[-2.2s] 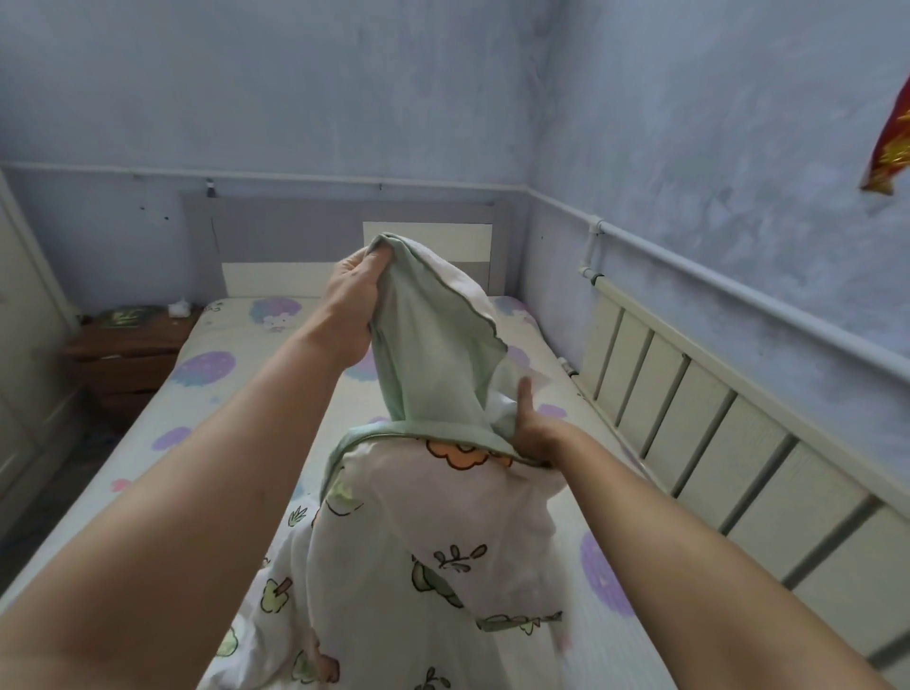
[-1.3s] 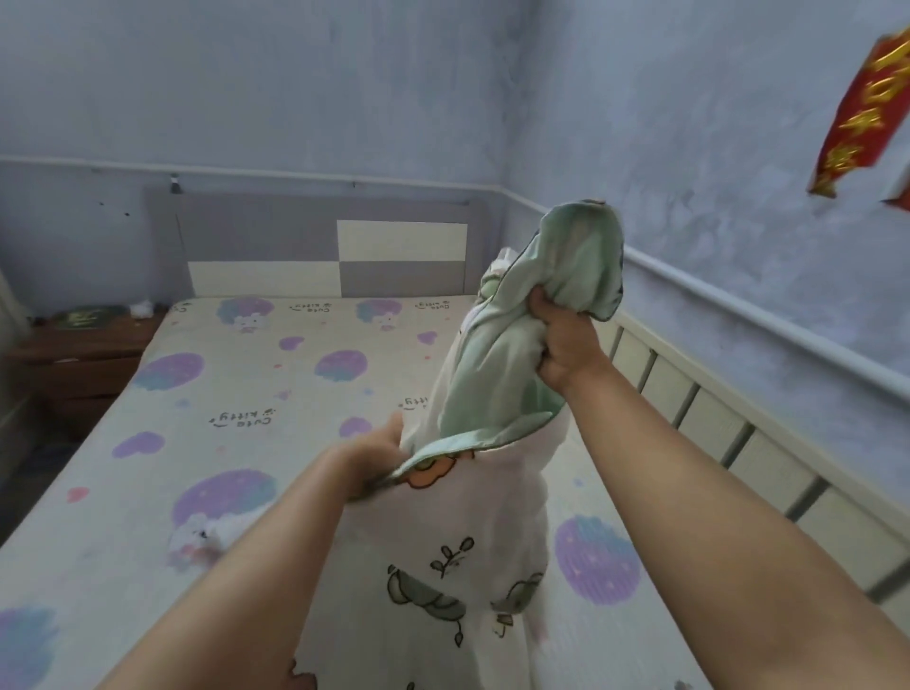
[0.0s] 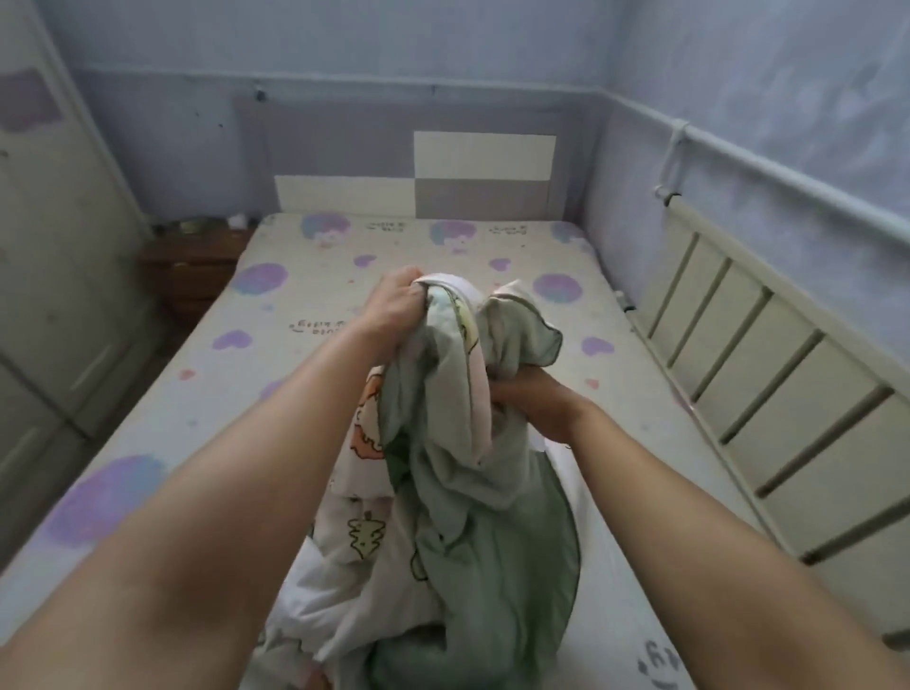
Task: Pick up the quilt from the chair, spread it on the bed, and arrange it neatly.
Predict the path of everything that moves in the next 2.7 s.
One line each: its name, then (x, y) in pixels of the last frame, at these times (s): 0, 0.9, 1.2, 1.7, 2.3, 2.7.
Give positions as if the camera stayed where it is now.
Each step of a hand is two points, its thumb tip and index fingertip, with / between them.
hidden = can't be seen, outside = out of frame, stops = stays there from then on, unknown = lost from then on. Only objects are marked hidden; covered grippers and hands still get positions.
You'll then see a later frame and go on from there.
white cartoon-print quilt with green underside: (434, 498) (433, 438) (388, 424) (348, 449) (365, 438) (399, 419)
left hand: (420, 294)/(437, 300) (346, 359)/(351, 363) (292, 237)/(299, 240) (331, 261)/(342, 259) (297, 374)/(310, 325) (373, 400)/(363, 399)
right hand: (464, 385)/(467, 374) (538, 281)/(546, 270) (488, 298)/(499, 290) (349, 338)/(353, 296) (413, 288)/(435, 254) (431, 244)/(459, 229)

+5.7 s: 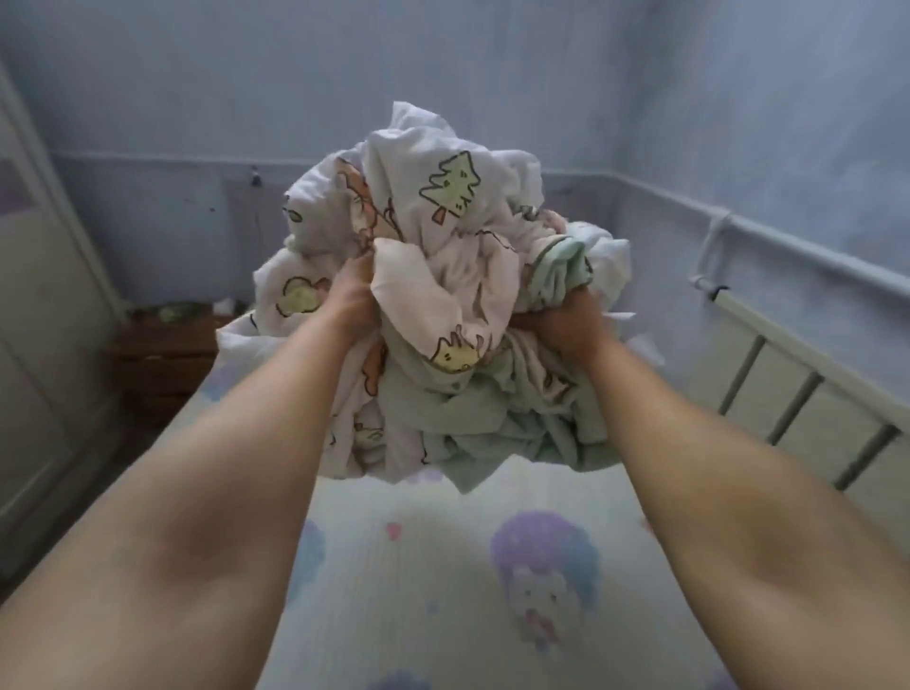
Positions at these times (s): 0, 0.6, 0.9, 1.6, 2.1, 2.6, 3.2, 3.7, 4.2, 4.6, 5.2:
white cartoon-print quilt with green underside: (434, 313) (439, 464) (441, 517) outside outside outside outside outside outside outside outside
left hand: (392, 266)/(393, 259) (360, 484)/(372, 480) (326, 581)/(342, 576) outside outside outside outside outside outside outside outside
right hand: (498, 311)/(538, 272) (500, 520)/(513, 478) (518, 619)/(538, 549) outside outside outside outside outside outside outside outside

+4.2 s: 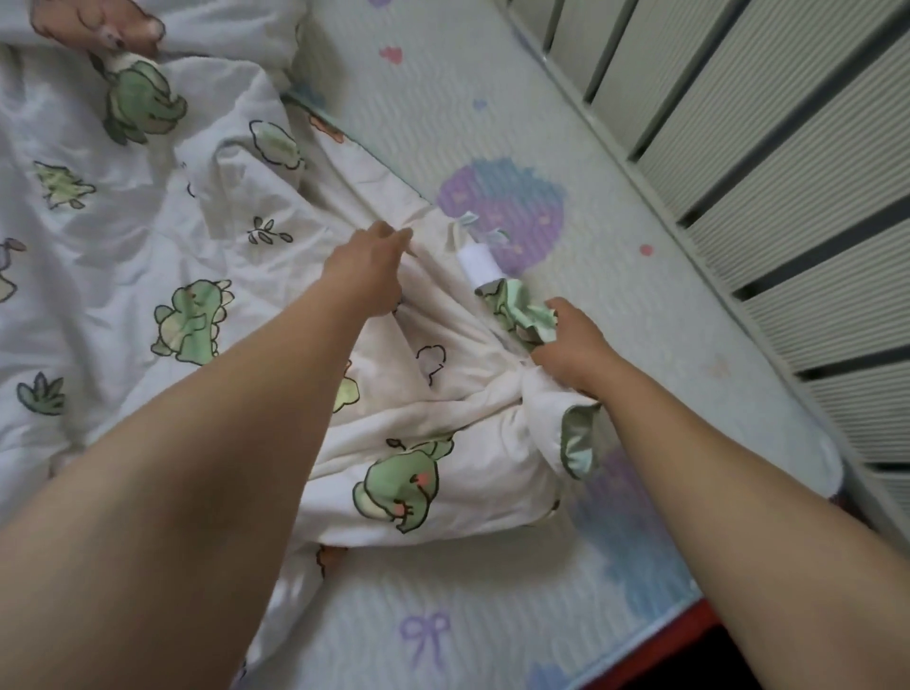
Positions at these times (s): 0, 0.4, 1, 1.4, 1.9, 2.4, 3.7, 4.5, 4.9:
white cartoon-print quilt with green underside: (185, 270) (204, 212) (469, 285) (600, 279) (533, 231) (529, 291) (560, 348) (527, 372) (554, 393)
left hand: (380, 276)/(400, 232) (378, 221)/(430, 157) (519, 106)/(528, 105) (660, 215)/(671, 161) (646, 296)/(655, 251) (669, 367)/(632, 334) (651, 458)/(657, 394) (612, 428)/(617, 414) (656, 484)/(661, 491)
right hand: (537, 347)/(536, 314) (560, 359)/(544, 344) (668, 345)/(653, 331) (780, 347)/(791, 338) (751, 340)/(754, 310) (744, 417)/(750, 435) (863, 498)/(903, 459) (769, 400)/(780, 382) (866, 495)/(865, 487)

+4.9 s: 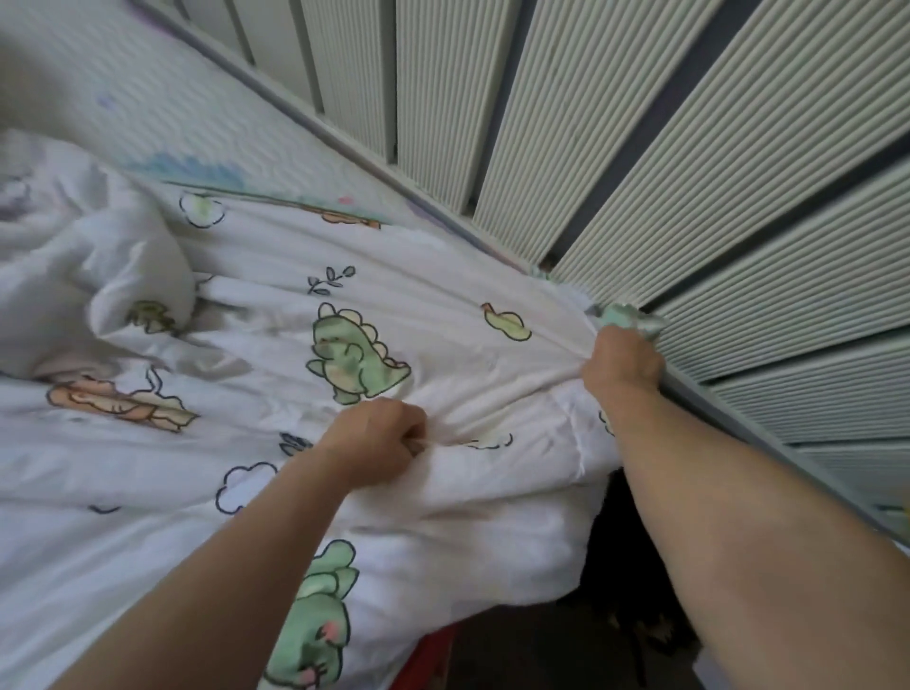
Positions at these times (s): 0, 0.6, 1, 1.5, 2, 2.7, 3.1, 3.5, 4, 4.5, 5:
white cartoon-print quilt with green underside: (199, 413) (162, 415) (141, 403) (62, 412) outside outside outside outside outside outside hidden
left hand: (406, 439)/(412, 444) (341, 399)/(345, 392) (357, 365)/(360, 328) (296, 391)/(299, 333) outside outside outside outside outside outside unknown
right hand: (603, 355)/(605, 347) (505, 261)/(509, 258) (487, 262)/(497, 254) (442, 273)/(441, 247) (14, 676)/(23, 616) outside outside outside outside outside outside

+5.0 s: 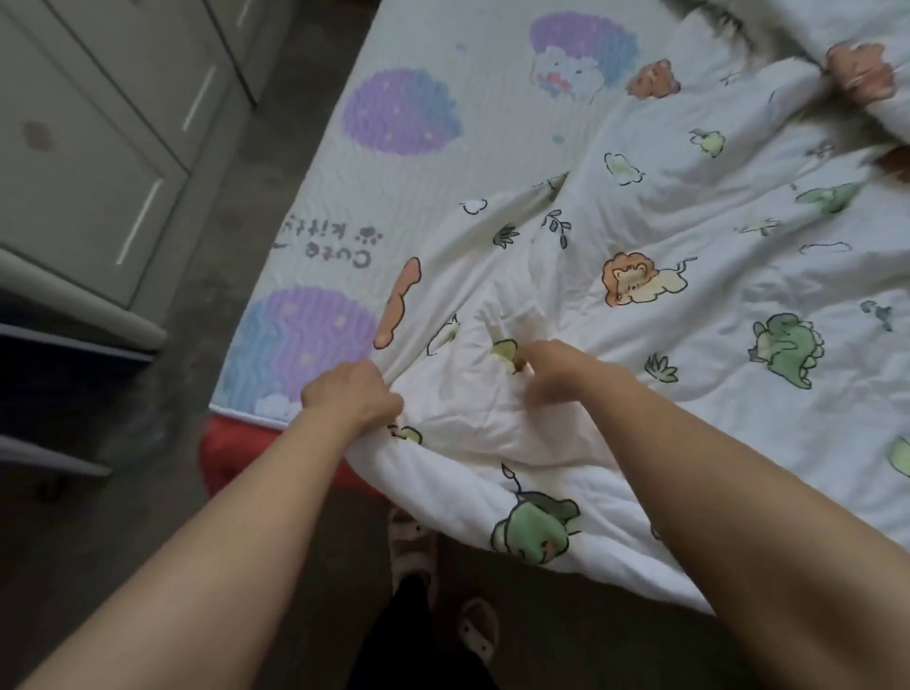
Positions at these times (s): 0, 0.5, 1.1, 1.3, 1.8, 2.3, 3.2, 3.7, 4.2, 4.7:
white cartoon-print quilt with green underside: (739, 270) (728, 274) (822, 295) (859, 304) (773, 294) (414, 354) (440, 342) (333, 313) (357, 309) (775, 281)
left hand: (383, 401)/(372, 399) (458, 387)/(496, 344) (535, 355)/(514, 292) (600, 390)/(615, 283) (372, 332)/(375, 318) (121, 442)/(113, 438) (166, 380)/(154, 400) (125, 414)/(106, 434) (161, 401)/(151, 408) (253, 327)/(245, 301)
right hand: (527, 396)/(522, 376) (506, 263)/(506, 302) (651, 321)/(642, 312) (697, 339)/(687, 330) (573, 250)/(567, 236) (330, 231)/(311, 207) (377, 239)/(386, 237) (205, 186)/(209, 185) (253, 203)/(238, 198) (371, 213)/(353, 205)

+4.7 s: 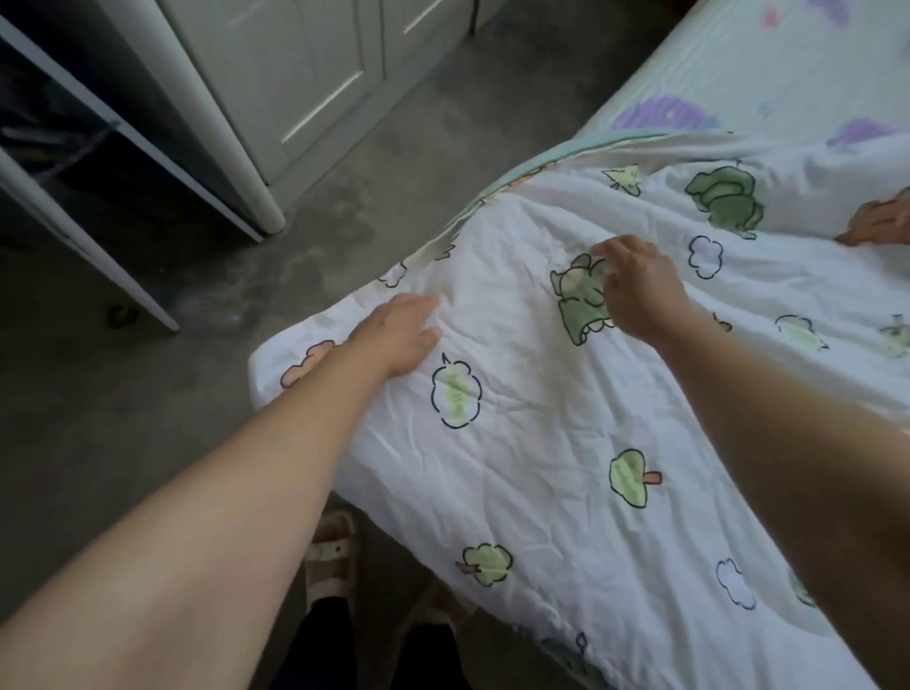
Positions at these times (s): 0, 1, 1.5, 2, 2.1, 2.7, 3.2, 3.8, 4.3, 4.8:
white cartoon-print quilt with green underside: (675, 413) (675, 413) (675, 413) (675, 413) (675, 413) (675, 413) (675, 413) (675, 413) outside outside
left hand: (436, 326)/(433, 289) outside unknown
right hand: (619, 275)/(598, 251) (599, 85)/(597, 80) outside outside outside outside outside outside outside outside

